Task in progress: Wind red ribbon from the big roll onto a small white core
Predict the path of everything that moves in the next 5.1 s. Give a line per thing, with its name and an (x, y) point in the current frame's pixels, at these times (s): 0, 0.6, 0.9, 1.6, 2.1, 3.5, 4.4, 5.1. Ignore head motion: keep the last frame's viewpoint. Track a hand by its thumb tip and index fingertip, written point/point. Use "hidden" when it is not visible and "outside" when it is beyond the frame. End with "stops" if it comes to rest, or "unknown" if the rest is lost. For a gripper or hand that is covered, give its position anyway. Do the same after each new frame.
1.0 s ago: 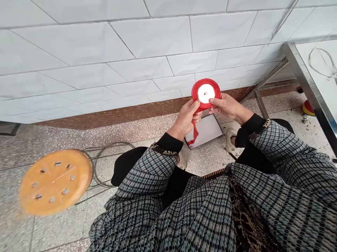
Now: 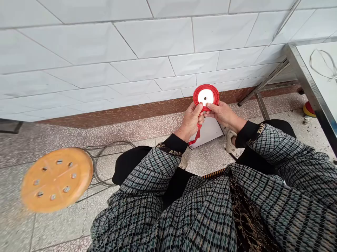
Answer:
red ribbon roll: (206, 98) (212, 100) (212, 104) (204, 98) (211, 104) (213, 97) (206, 92) (213, 104)
left hand: (204, 101)/(202, 106) (205, 109)/(204, 106) (206, 113)/(206, 108) (203, 100)/(201, 108) (206, 110)/(205, 106) (202, 108)/(203, 105) (205, 103)/(204, 104) (208, 109)/(205, 106)
right hand: (204, 102)/(205, 103) (214, 107)/(213, 103) (215, 112)/(213, 106) (204, 101)/(205, 102) (213, 111)/(211, 106) (214, 103)/(214, 100) (205, 100)/(207, 99) (216, 110)/(214, 105)

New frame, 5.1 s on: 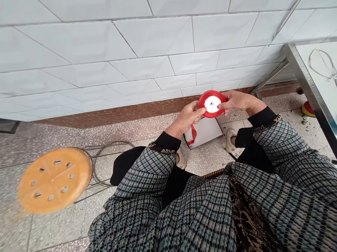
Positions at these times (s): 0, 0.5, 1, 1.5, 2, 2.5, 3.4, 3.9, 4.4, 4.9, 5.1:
red ribbon roll: (213, 104) (206, 93) (213, 101) (206, 95) (213, 95) (213, 107) (215, 94) (213, 105) (204, 95) (210, 102) (210, 103)
left hand: (208, 108)/(205, 106) (205, 102)/(203, 103) (205, 111)/(207, 102) (204, 102)/(200, 104) (203, 107)/(205, 100) (209, 109)/(210, 107) (205, 112)/(208, 107) (207, 114)/(208, 107) (200, 99)/(197, 105) (206, 108)/(206, 102) (207, 108)/(205, 105)
right hand: (216, 110)/(214, 104) (205, 100)/(206, 100) (215, 108)/(215, 103) (207, 103)/(208, 101) (214, 102)/(213, 100) (216, 114)/(214, 110) (215, 97)/(214, 99) (214, 111)/(214, 109) (205, 97)/(207, 99) (212, 105)/(212, 103) (212, 106)/(212, 103)

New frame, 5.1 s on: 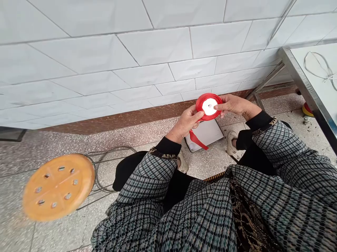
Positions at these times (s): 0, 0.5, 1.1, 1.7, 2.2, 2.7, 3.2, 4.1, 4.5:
red ribbon roll: (209, 106) (203, 99) (205, 103) (210, 94) (207, 104) (206, 97) (207, 104) (209, 107) (205, 101)
left hand: (207, 112)/(205, 109) (203, 106)/(202, 110) (203, 107)/(200, 108) (204, 111)/(204, 105) (204, 111)/(202, 108) (205, 108)/(203, 106) (206, 112)/(202, 110) (208, 114)/(207, 110) (202, 106)/(201, 106)
right hand: (212, 110)/(211, 107) (203, 103)/(205, 105) (207, 106)/(208, 104) (212, 97)/(214, 101) (210, 109)/(211, 107) (206, 103)/(208, 104) (209, 110)/(210, 108) (212, 110)/(213, 109) (206, 104)/(207, 103)

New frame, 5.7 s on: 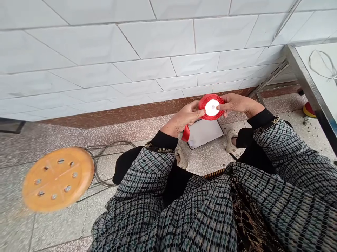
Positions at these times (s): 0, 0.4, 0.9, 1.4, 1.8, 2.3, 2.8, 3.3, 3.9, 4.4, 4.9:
red ribbon roll: (212, 107) (204, 96) (210, 105) (200, 97) (203, 101) (202, 101) (203, 110) (198, 108) (202, 119) (205, 140) (202, 137)
left hand: (209, 112)/(207, 106) (202, 100)/(198, 107) (207, 108)/(205, 106) (199, 103)/(195, 108) (200, 112)/(197, 109) (198, 117)/(197, 113) (196, 113)/(194, 111) (194, 109)/(194, 114) (202, 121)/(204, 124) (206, 134)/(204, 135) unknown
right hand: (214, 111)/(214, 109) (204, 100)/(206, 102) (214, 110)/(213, 107) (200, 102)/(203, 104) (203, 106)/(207, 105) (202, 105)/(206, 108) (204, 115)/(208, 115) (201, 110)/(202, 112) (202, 123)/(203, 125) (206, 137)/(208, 139) (207, 137)/(207, 138)

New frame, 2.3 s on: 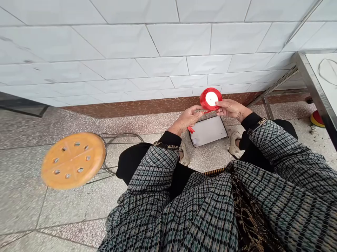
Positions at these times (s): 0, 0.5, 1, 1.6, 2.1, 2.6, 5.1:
red ribbon roll: (211, 99) (211, 108) (206, 105) (208, 118) (209, 139) (206, 137) (205, 131)
left hand: (206, 113)/(205, 110) (205, 109)/(203, 108) (203, 105)/(202, 111) (208, 119)/(209, 122) (210, 133)/(208, 134) unknown
right hand: (211, 103)/(214, 105) (212, 112)/(216, 113) (209, 108)/(209, 110) (208, 121)/(209, 123) (210, 136)/(212, 138) (211, 137)/(211, 138) (208, 116)/(207, 118)

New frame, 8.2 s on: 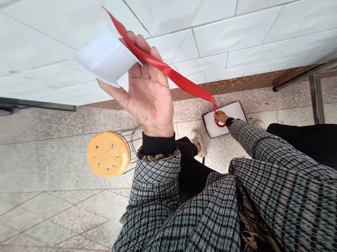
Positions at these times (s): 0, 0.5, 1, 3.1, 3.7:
small white plastic spool core: (107, 57) (191, 105) (210, 116) (228, 132) (240, 100)
right hand: (213, 116)/(214, 115) (211, 117)/(213, 122) unknown

